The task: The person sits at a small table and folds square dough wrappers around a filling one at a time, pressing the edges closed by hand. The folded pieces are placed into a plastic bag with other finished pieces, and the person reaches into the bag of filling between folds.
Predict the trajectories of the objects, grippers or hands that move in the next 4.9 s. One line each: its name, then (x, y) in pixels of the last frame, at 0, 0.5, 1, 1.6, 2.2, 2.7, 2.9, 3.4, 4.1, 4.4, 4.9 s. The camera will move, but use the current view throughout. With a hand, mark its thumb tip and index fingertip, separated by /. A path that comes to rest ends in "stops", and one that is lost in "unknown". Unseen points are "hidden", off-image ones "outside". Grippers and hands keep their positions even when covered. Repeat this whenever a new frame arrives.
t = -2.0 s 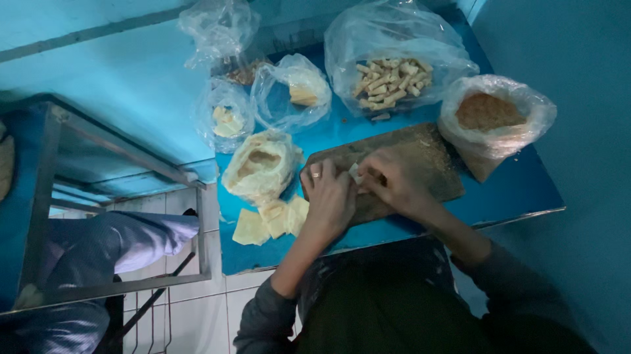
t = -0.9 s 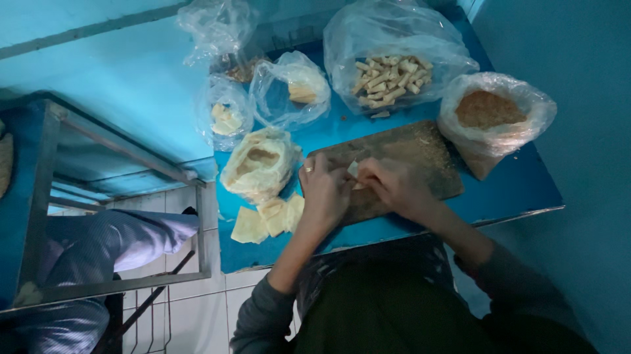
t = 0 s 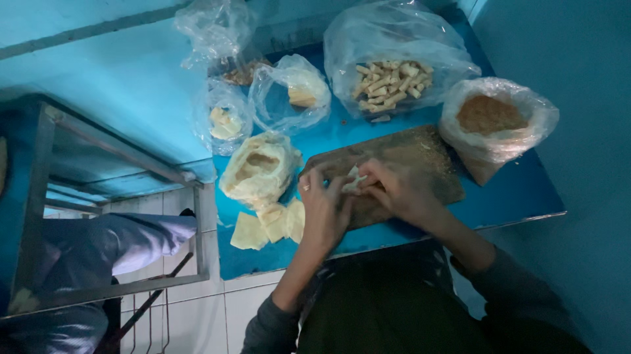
left hand: (349, 200)/(349, 179) (344, 210)/(349, 193) (351, 213)/(359, 195) (358, 211)/(359, 195) (358, 222)/(360, 196) (360, 220)/(362, 197) (360, 222)/(362, 199) (357, 221)/(360, 200) (342, 211)/(339, 193) (338, 200)/(336, 188) (346, 195)/(340, 190)
right hand: (364, 192)/(362, 175) (362, 193)/(362, 175) (362, 186)/(362, 170) (361, 185)/(361, 177) (365, 188)/(369, 182) (368, 189)/(367, 177) (364, 179)/(367, 174) (360, 165)/(360, 153) (494, 126)/(496, 101) (474, 129)/(465, 110) (445, 124)/(452, 104)

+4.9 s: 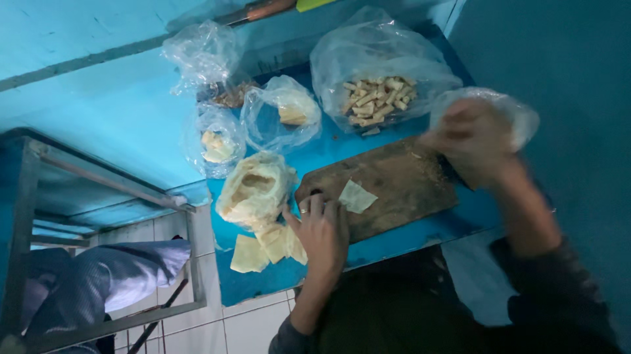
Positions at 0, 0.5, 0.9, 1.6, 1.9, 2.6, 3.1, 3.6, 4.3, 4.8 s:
small dough wrapper with filling: (356, 198) (353, 193) (358, 197) (354, 197) (353, 192) (353, 190) (353, 193) (348, 184) stops
left hand: (342, 208)/(336, 204) (346, 209)/(342, 205) (351, 210)/(346, 202) (344, 212)/(347, 188) (353, 208)/(349, 187) (350, 211)/(349, 200) (345, 217)/(349, 198) (342, 199)/(342, 183) (344, 188)/(345, 175) (348, 198)/(347, 187)
right hand: (433, 133)/(438, 113) (368, 213)/(357, 197) (378, 202)/(372, 183) (368, 202)/(364, 184) (367, 204)/(362, 186) (368, 204)/(365, 182) (370, 203)/(363, 189) (354, 192)/(354, 182) (352, 185)/(351, 178) (357, 188)/(357, 179)

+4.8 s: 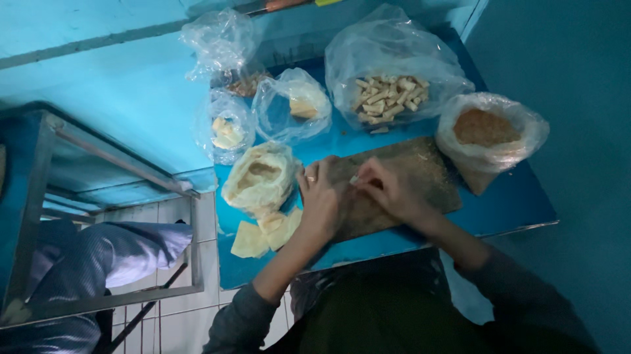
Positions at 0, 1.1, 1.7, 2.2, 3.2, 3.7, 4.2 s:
small dough wrapper with filling: (354, 181) (359, 179) (352, 179) (354, 177) (381, 125) (389, 95) hidden
thin stack of square dough wrappers: (293, 222) (293, 222) (293, 222) (293, 222) (299, 246) (318, 246) (327, 246)
left hand: (351, 195)/(350, 183) (279, 219)/(269, 204) (300, 239)/(291, 227) (293, 249)/(285, 238) (282, 248)/(282, 245) (298, 242)/(302, 240) (316, 242)/(313, 235)
right hand: (361, 185)/(362, 177) (368, 178)/(357, 161) (374, 195)/(349, 168) (362, 184)/(345, 161) (387, 115)/(371, 107) (385, 111)/(390, 83) (333, 248)/(322, 216)

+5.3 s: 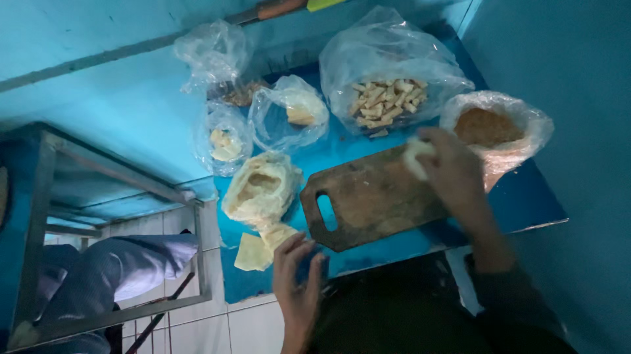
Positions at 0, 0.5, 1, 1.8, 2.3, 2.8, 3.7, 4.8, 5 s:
thin stack of square dough wrappers: (418, 157) (346, 210) (359, 212) (370, 230) (359, 234) (303, 249) (346, 235) (380, 215) (418, 205)
square dough wrapper sheet: hidden hidden hidden hidden hidden (393, 172) (360, 198) stops
square dough wrapper sheet: hidden hidden hidden hidden hidden hidden hidden (342, 228) (330, 243)
left hand: (323, 255)/(313, 237) (311, 219)/(344, 203) (325, 222)/(364, 214) (353, 241)/(358, 236) (364, 245)/(362, 237) (294, 252)/(296, 242) (355, 252)/(353, 245) (328, 236)/(334, 235) (312, 241)/(318, 239)
right hand: (419, 154)/(421, 130) (394, 190)/(392, 160) (374, 219)/(372, 207) (391, 210)/(390, 193) (373, 241)/(369, 215) (397, 184)/(404, 171) (370, 254)/(366, 223) (408, 207)/(402, 185) (435, 193)/(424, 179)

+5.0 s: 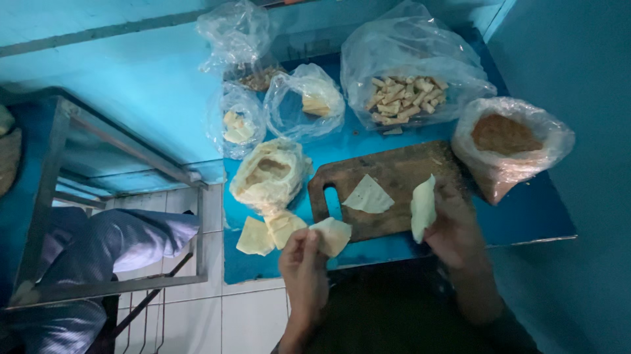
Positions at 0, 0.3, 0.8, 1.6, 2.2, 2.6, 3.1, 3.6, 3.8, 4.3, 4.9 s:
thin stack of square dough wrappers: (423, 207) (399, 212) (361, 224) (355, 216) (362, 210) (361, 220) (349, 233) (357, 231) (354, 225) (350, 227) (360, 232)
square dough wrapper sheet: (331, 236) (330, 230) (323, 224) stops
left hand: (313, 233)/(319, 231) (321, 238)/(306, 221) (344, 230)/(350, 211) (359, 232)/(363, 216) (357, 232)/(359, 212) (347, 229)/(354, 216) (333, 230)/(342, 229) (348, 237)/(355, 233) (349, 236)/(356, 234) (339, 229)/(348, 227) (349, 237)/(354, 237)
right hand: (442, 198)/(431, 182) (419, 212)/(417, 184) (370, 237)/(375, 204) (369, 240)/(369, 206) (377, 224)/(378, 207) (384, 217)/(387, 194) (398, 211)/(400, 183) (374, 229)/(378, 207) (361, 249)/(372, 225) (369, 245)/(369, 230) (380, 230)/(384, 208)

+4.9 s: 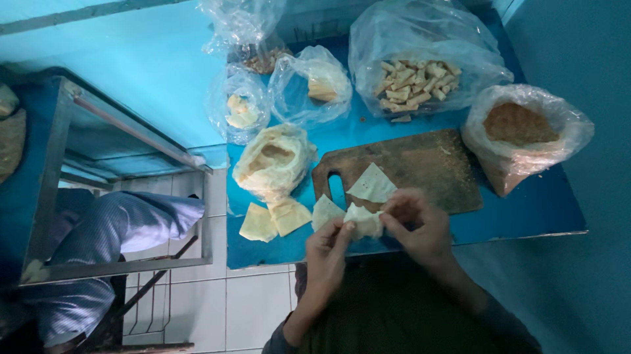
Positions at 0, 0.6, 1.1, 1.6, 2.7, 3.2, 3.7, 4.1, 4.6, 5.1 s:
thin stack of square dough wrappers: (364, 221) (368, 220) (375, 235) (366, 231) (300, 241) (322, 238) (332, 236) (364, 226) (374, 227) (373, 205)
square dough wrapper sheet: hidden hidden hidden (392, 209) (365, 211) (371, 207) (378, 201) (374, 205) (374, 205) hidden
left hand: (352, 226)/(358, 226) (361, 227)/(365, 228) (370, 246)/(363, 237) (367, 245)/(353, 245) (305, 249)/(302, 232) (325, 247)/(324, 228) (334, 247)/(336, 232) (358, 235)/(366, 233) (363, 229)/(364, 224) (371, 219)/(362, 185)
right hand: (384, 220)/(389, 198) (378, 226)/(382, 201) (383, 228)/(379, 210) (398, 201)/(416, 175) (370, 230)/(372, 209) (382, 208)/(380, 188) (389, 204)/(389, 182) (384, 236)/(380, 196) (393, 233)/(389, 197) (394, 219)/(394, 196)

